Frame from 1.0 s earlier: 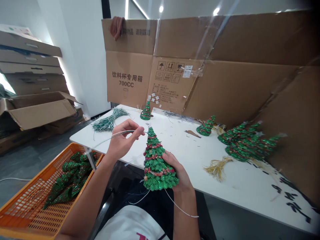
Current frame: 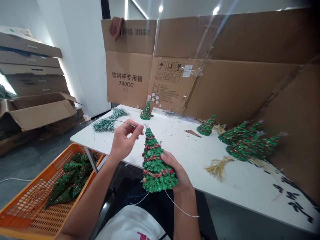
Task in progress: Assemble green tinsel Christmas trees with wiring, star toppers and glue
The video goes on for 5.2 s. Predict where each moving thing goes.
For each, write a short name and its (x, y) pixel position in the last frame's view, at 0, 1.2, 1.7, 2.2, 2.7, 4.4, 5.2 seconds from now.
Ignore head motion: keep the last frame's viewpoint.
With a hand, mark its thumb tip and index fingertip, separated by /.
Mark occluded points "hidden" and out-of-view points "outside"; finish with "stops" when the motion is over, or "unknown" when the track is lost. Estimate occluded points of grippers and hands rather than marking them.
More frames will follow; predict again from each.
green tinsel Christmas tree with red garland: (156, 165) (153, 160) (156, 159) (154, 162) (157, 161) (172, 150) (179, 149)
thin green wire: (125, 123) (141, 198) (142, 192) (139, 198) (139, 196) hidden hidden
left hand: (143, 126)/(140, 130) (148, 131)/(146, 134) (147, 131)/(146, 127) (148, 130)/(145, 131) (151, 129)/(147, 132) (173, 163)/(176, 166) (175, 166)/(179, 162)
right hand: (159, 153)/(149, 150) (159, 147)/(150, 147) (163, 147)/(155, 145) (159, 149)/(152, 148) (161, 150)/(157, 142) unknown

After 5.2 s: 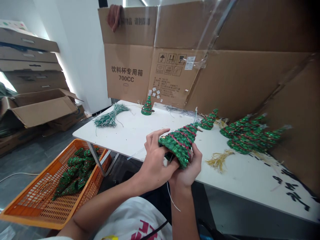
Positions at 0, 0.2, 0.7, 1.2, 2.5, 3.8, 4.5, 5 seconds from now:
green tinsel Christmas tree with red garland: (180, 143) (182, 142) (189, 145) (188, 146) (193, 149) (188, 144) (183, 152) (180, 153)
thin green wire: hidden hidden (169, 153) (172, 153) (178, 157) (160, 145) hidden hidden
left hand: (176, 159)/(180, 155) (176, 156)/(179, 154) (168, 144)/(165, 152) (170, 157)/(163, 159) (176, 163)/(162, 166) (174, 147)/(167, 144) (157, 138)/(151, 152) (152, 139)/(142, 155)
right hand: (193, 142)/(184, 138) (195, 141)/(188, 136) (204, 142)/(198, 135) (205, 142)/(200, 135) (211, 143)/(197, 133) (218, 148)/(205, 134) (233, 163)/(212, 153) (223, 163)/(207, 154)

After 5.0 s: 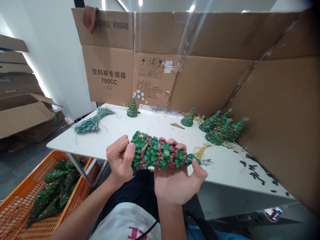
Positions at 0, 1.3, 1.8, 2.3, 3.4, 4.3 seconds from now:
green tinsel Christmas tree with red garland: (157, 153) (164, 150) (164, 154) (155, 157) (155, 156) (156, 154)
left hand: (131, 142)/(122, 160) (146, 154)/(140, 161) (155, 165)/(136, 167) (147, 169)/(126, 183) (145, 162)/(125, 178) (146, 159)/(129, 172)
right hand: (194, 157)/(180, 151) (194, 147)/(183, 141) (192, 149)/(182, 144) (183, 147)/(174, 145) (184, 149)/(175, 145) (186, 150)/(177, 145)

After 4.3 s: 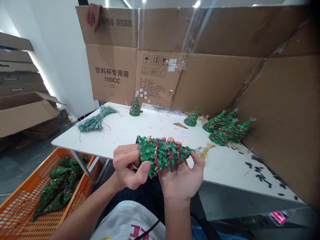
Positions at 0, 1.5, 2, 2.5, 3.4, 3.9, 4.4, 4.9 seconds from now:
green tinsel Christmas tree with red garland: (160, 154) (108, 120) (110, 123) (111, 126) (111, 126) (110, 124) (101, 119) (116, 124)
white hot glue gun: hidden (160, 133) (164, 141) (161, 144) (163, 144) (159, 142) (153, 137) (147, 143)
left hand: (150, 159)/(132, 171) (87, 117)/(87, 140) unknown
right hand: (191, 150)/(181, 145) (157, 137)/(157, 138) (155, 145)/(150, 141) (152, 147)/(149, 142) (153, 145)/(151, 150) (151, 144)/(148, 142) (151, 143)/(151, 141) (147, 147)/(150, 144)

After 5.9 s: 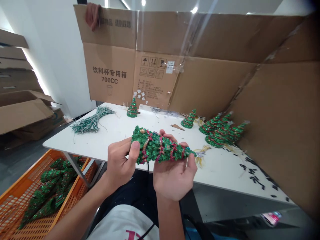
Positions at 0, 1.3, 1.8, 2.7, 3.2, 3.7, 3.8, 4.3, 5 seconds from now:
green tinsel Christmas tree with red garland: (158, 147) (173, 161) (172, 160) (163, 153) stops
thin green wire: hidden hidden (133, 142) (124, 138) stops
left hand: (136, 142)/(128, 162) (151, 155)/(147, 164) (155, 154)/(154, 167) (145, 148)/(155, 143) (145, 148)/(155, 139) (145, 148)/(156, 144) (144, 148)/(154, 145) (143, 147)/(154, 147) (142, 147)/(149, 155)
right hand: (190, 152)/(179, 145) (208, 162)/(200, 156) (207, 163)/(200, 156) (195, 158)/(190, 150) stops

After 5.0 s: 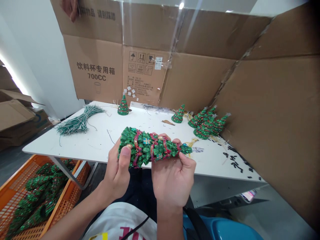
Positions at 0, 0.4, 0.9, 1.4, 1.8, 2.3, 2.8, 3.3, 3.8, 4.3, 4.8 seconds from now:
green tinsel Christmas tree with red garland: (149, 148) (150, 148) (152, 149) (152, 151) (152, 151) (152, 152) (152, 153) (156, 154) (160, 153) (160, 151) (161, 151)
thin green wire: (110, 137) (112, 136) (114, 136) (115, 134) (116, 135) (113, 136) (110, 138) (109, 138) (119, 134) (116, 136) (115, 137)
left hand: (128, 143)/(137, 152) (127, 143)/(136, 153) (127, 144)/(138, 148) (119, 144)/(126, 157) (117, 144)/(126, 158) (122, 148)/(128, 159) (125, 154)/(139, 150) (137, 159)/(146, 156) (134, 150)/(147, 141) (140, 152)/(149, 139) (142, 153)/(151, 140)
right hand: (180, 150)/(177, 143) (186, 156)/(179, 145) (182, 154)/(180, 145) (183, 160)/(182, 152) (186, 165)/(183, 152) (189, 161)/(184, 152) (189, 160)/(185, 151) (187, 159)/(185, 153) (193, 164)/(191, 157) (191, 158)/(188, 152) (190, 158)/(188, 151)

